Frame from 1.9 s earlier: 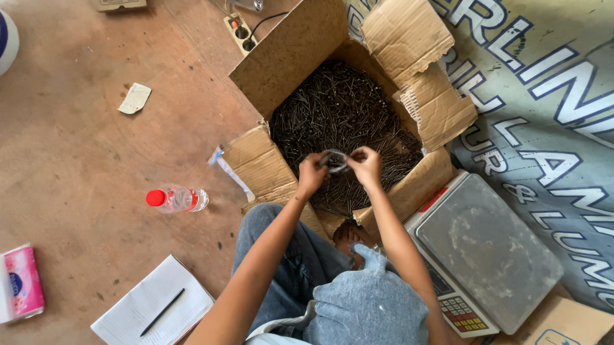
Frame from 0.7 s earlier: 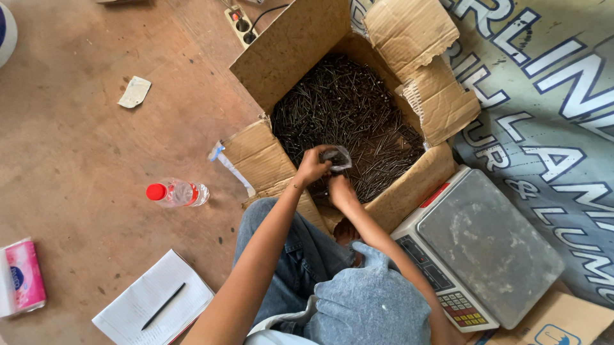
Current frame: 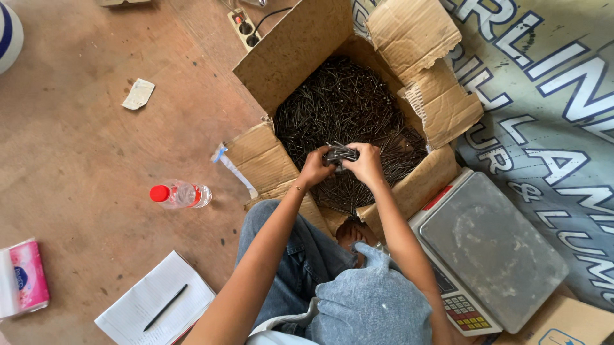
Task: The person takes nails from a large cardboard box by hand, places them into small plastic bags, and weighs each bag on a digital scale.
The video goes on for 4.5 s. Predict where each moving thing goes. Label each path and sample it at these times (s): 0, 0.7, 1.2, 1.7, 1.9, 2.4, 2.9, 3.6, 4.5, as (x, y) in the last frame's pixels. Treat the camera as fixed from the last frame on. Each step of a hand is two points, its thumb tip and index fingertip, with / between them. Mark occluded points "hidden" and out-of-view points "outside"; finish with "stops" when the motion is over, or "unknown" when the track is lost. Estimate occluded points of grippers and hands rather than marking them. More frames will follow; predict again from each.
small clear plastic bag: (338, 162) (336, 159) (339, 163) hidden hidden hidden (335, 181) (341, 167) (333, 169)
bunch of dark metal nails: hidden hidden hidden hidden hidden hidden hidden (344, 146) (338, 162)
left hand: (332, 166)/(335, 153) (332, 159)/(335, 146) (329, 160)/(337, 148) (335, 180)/(333, 171) (337, 183)/(338, 169) (340, 184)/(337, 176) (336, 183)/(332, 178) (333, 168)/(340, 156) (331, 167)/(338, 153)
right hand: (342, 163)/(343, 150) (350, 155)/(355, 146) (350, 163)/(349, 160) (305, 149)/(286, 136) (297, 136)/(277, 134) (304, 142)/(287, 143) (310, 132)/(299, 135) (350, 151)/(348, 141) (339, 175)/(335, 164)

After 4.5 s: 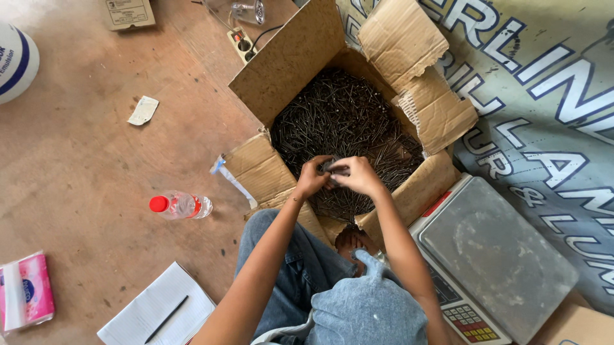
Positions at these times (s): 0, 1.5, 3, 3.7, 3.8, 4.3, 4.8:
bunch of dark metal nails: hidden (359, 179) (357, 176) (364, 162) (364, 162) (343, 167) (340, 167)
right hand: (334, 181)/(331, 171) (351, 189)/(361, 177) (355, 180)/(351, 173) (363, 162)/(363, 157) (362, 162)/(362, 158) (346, 170)/(344, 168) (340, 166)/(337, 158)

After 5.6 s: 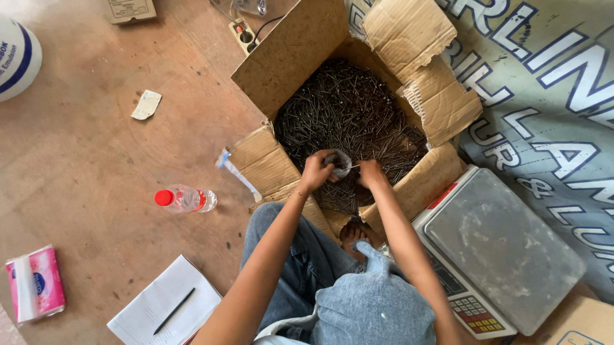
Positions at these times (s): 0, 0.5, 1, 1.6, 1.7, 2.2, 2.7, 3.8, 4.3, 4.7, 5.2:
bunch of dark metal nails: (356, 169) (370, 155) (342, 157) hidden hidden hidden hidden hidden hidden hidden hidden
bunch of dark metal nails: hidden hidden hidden hidden hidden hidden hidden (354, 168) (337, 160) (334, 160) hidden
right hand: (362, 180)/(353, 169) (372, 159)/(372, 150) (345, 163)/(342, 157) (354, 165)/(356, 158) (349, 169)/(350, 160) (346, 165)/(347, 163) (346, 160)/(345, 159) (354, 177)/(355, 169) (345, 167)/(341, 159) (340, 164)/(332, 156) (344, 166)/(344, 160)

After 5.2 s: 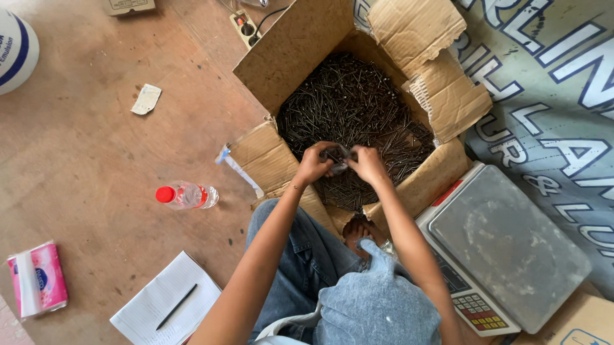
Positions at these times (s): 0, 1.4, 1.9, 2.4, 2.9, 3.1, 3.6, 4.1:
bunch of dark metal nails: hidden hidden (360, 154) (342, 154) hidden hidden hidden hidden
right hand: (348, 163)/(349, 157) (357, 180)/(354, 176) (358, 162)/(359, 154) (346, 161)/(342, 151) (342, 189)/(356, 163) (337, 197)/(355, 169) (350, 171)/(358, 177) (355, 193)/(356, 186)

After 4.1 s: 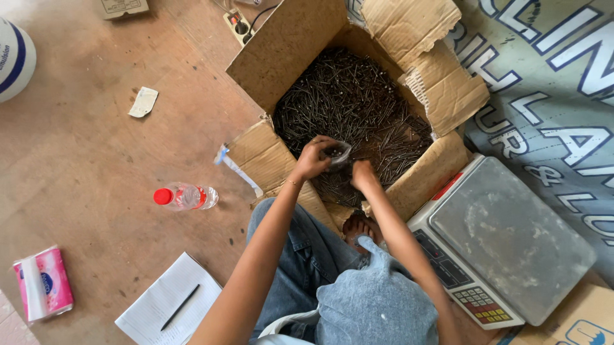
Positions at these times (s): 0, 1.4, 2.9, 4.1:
small clear plastic bag: (338, 155) (334, 155) (483, 232) (531, 232)
left hand: (329, 160)/(338, 145) (322, 154)/(329, 125) (485, 212)/(502, 211) (525, 215)/(541, 213)
right hand: (355, 187)/(356, 181) (350, 154)/(349, 158) (530, 232)/(537, 228) (564, 236)/(568, 233)

